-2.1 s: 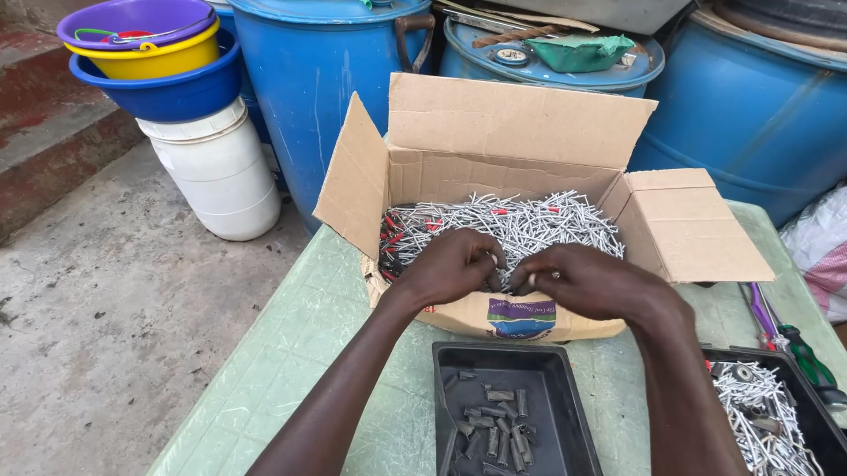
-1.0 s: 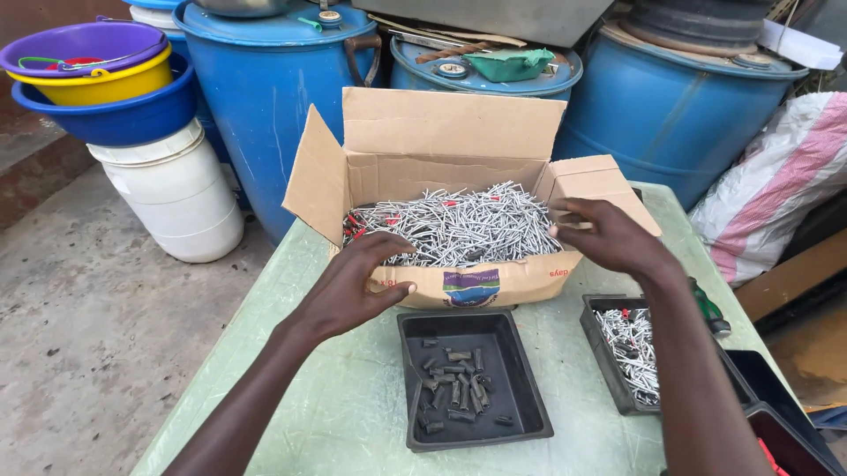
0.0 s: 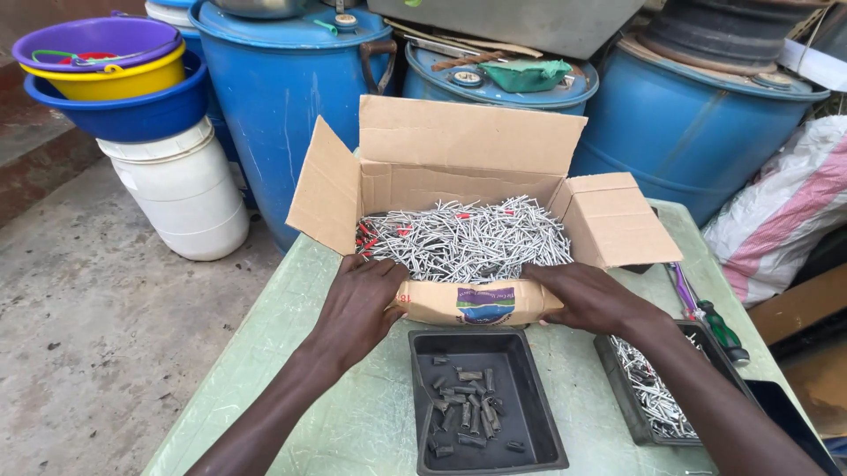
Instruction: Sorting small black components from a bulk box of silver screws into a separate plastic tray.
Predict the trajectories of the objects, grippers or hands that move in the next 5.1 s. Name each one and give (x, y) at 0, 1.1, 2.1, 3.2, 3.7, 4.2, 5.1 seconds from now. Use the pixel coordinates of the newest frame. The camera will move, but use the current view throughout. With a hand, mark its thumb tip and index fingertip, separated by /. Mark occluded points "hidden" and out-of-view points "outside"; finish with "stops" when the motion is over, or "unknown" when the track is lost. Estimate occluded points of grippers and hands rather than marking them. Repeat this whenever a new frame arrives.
handful of small black plastic sleeves: hidden hidden hidden (462, 228) (473, 229) (499, 225) (504, 228)
left hand: (398, 316)/(406, 285) (416, 282)/(427, 268) (423, 231)/(428, 233) (441, 241)/(454, 229) (452, 245)/(457, 239) (438, 256)/(447, 250) (423, 262)/(433, 266)
right hand: (548, 321)/(519, 268) (513, 265)/(507, 255) (495, 211)/(481, 216) (460, 230)/(453, 221) (457, 226)/(454, 221) (480, 228)/(472, 222) (489, 201)/(482, 213)

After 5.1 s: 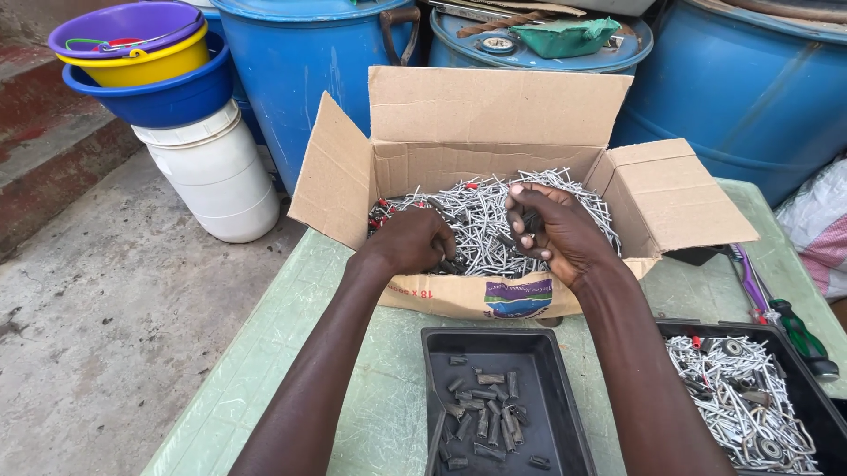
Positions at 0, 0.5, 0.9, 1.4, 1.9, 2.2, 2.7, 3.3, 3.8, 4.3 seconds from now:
left hand: (441, 256)/(451, 260) (457, 228)/(471, 225) (426, 236)/(437, 234) (423, 250)/(425, 241) (481, 206)/(477, 206) (483, 206)/(486, 192) (480, 199)/(482, 187) (477, 209)/(488, 195) (475, 220)/(490, 211) (471, 214)/(485, 218)
right hand: (514, 189)/(505, 203) (486, 219)/(480, 214) (527, 179)/(514, 182) (518, 182)/(510, 196) (484, 220)/(476, 230) (489, 214)/(473, 222) (490, 216)/(479, 222) (494, 203)/(482, 205) (501, 206)/(489, 213) (512, 203)/(503, 204)

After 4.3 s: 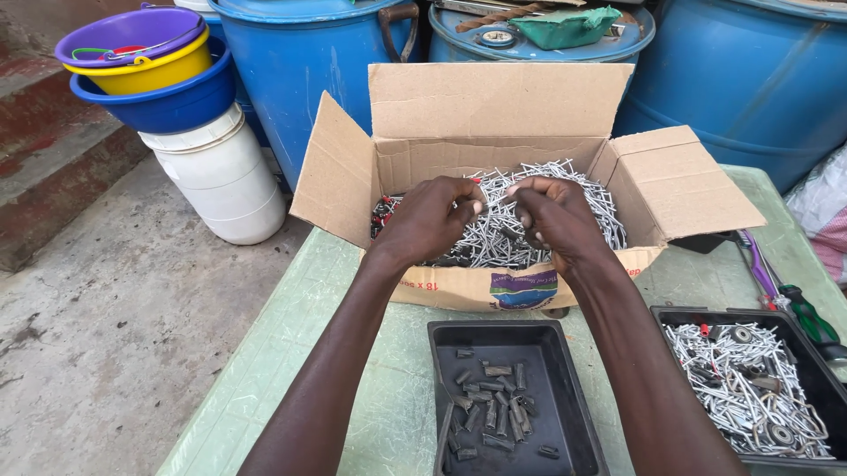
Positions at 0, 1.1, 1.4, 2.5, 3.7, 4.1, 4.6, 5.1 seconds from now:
handful of small black plastic sleeves: (532, 222) (553, 221) (517, 209) (541, 219) (522, 229) (523, 219) (517, 236) (537, 220)
left hand: (472, 209)/(487, 212) (457, 197)/(467, 188) (462, 194)/(474, 186) (468, 186)/(469, 184) (483, 185)/(486, 188) (486, 189)/(493, 189) (453, 172)/(463, 175) (453, 174)/(467, 177)
right hand: (513, 196)/(504, 197) (531, 193)/(523, 193) (488, 211)/(477, 204) (512, 195)/(502, 191) (488, 212)/(475, 244) (490, 211)/(477, 218) (486, 236)/(476, 245) (513, 183)/(503, 201)

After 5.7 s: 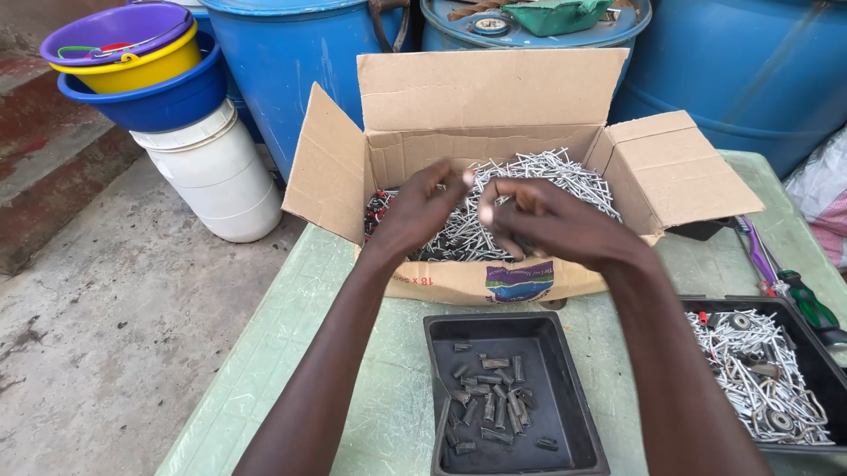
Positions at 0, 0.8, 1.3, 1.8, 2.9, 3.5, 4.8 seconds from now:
left hand: (471, 176)/(472, 183) (456, 211)/(468, 210) (478, 208)/(486, 190) (458, 200)/(467, 184) (475, 201)/(482, 189) (467, 193)/(480, 181) (407, 158)/(395, 145)
right hand: (493, 217)/(469, 217) (521, 213)/(506, 181) (500, 203)/(497, 204) (510, 202)/(507, 197) (496, 208)/(489, 193) (500, 197)/(495, 200) (434, 231)/(429, 212)

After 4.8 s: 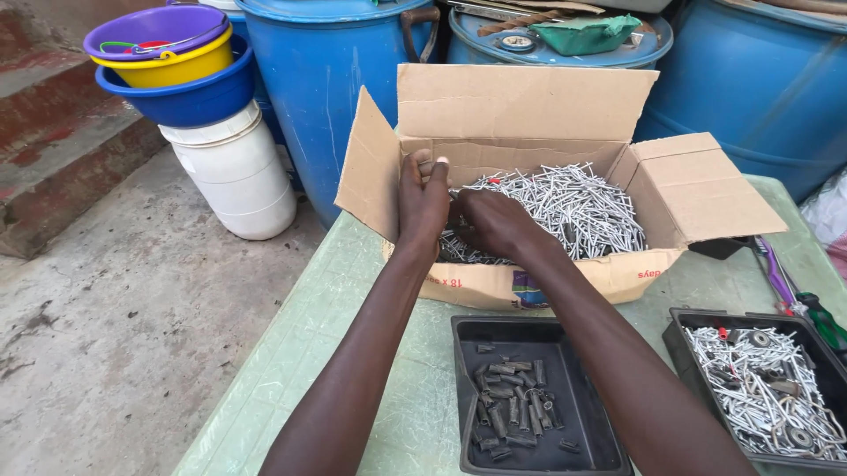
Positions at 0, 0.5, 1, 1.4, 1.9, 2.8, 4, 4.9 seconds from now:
handful of small black plastic sleeves: hidden (523, 198) (544, 211) (546, 219) (555, 217) (544, 210) (539, 216) (532, 221)
left hand: (442, 164)/(428, 151) (517, 193)/(526, 187) (505, 205)/(522, 205) (514, 206)/(517, 222) (511, 213)/(514, 231) (501, 194)/(510, 174) (517, 198)/(511, 168) (479, 169)/(483, 165)
right hand: (461, 236)/(457, 217) (508, 198)/(506, 185) (521, 209)/(520, 200) (531, 202)/(527, 198) (549, 191)/(544, 185) (525, 205)/(522, 197) (518, 202)/(528, 245) (507, 220)/(500, 219)

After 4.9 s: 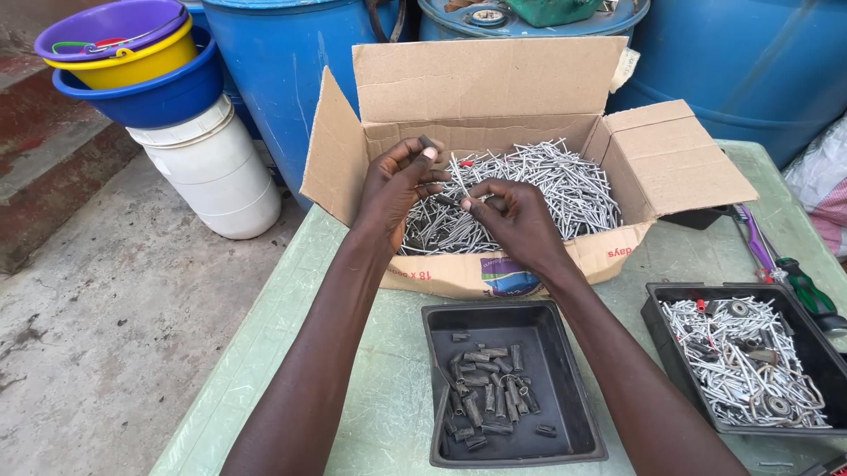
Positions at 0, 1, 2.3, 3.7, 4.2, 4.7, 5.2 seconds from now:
handful of small black plastic sleeves: (494, 204) (545, 189) hidden (475, 169) (468, 179) (504, 160) (465, 195)
left hand: (435, 152)/(440, 148) (424, 159)/(433, 144) (401, 160)/(396, 145) (408, 163)/(419, 153) (443, 183)/(450, 173) (437, 204)/(447, 199) (435, 175)/(437, 158)
right hand: (467, 204)/(461, 203) (540, 163)/(543, 162) (442, 205)/(442, 205) (465, 148)/(459, 152) (451, 171)/(445, 161) (497, 130)/(483, 135) (441, 182)/(437, 183)

